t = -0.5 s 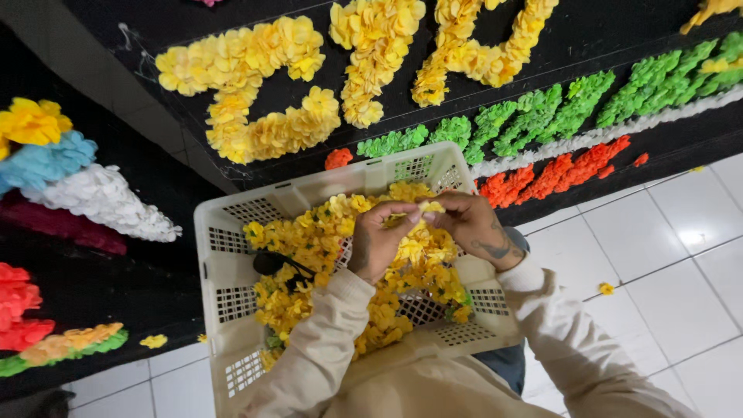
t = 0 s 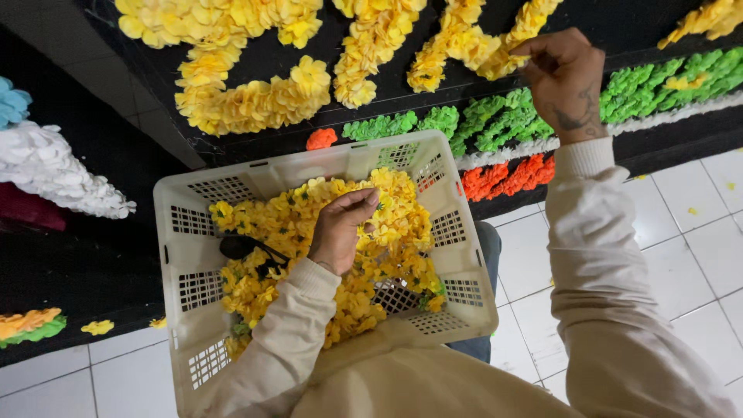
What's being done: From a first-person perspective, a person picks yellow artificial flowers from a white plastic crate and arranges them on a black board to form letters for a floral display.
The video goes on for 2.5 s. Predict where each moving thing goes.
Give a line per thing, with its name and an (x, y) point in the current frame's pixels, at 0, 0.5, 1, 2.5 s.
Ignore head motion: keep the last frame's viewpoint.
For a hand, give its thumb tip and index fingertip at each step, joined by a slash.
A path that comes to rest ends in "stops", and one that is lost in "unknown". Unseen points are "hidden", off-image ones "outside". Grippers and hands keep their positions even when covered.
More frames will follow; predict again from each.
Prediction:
yellow artificial flower: (515, 59) (503, 47) hidden hidden
yellow artificial flower: hidden hidden (396, 215) (391, 200)
left hand: (374, 200)/(376, 189) (377, 200)/(377, 190) (385, 204)/(388, 199) (394, 208)/(386, 199)
right hand: (529, 56)/(517, 47) (515, 43)/(508, 36) (404, 215)/(393, 198) (408, 201)/(405, 188)

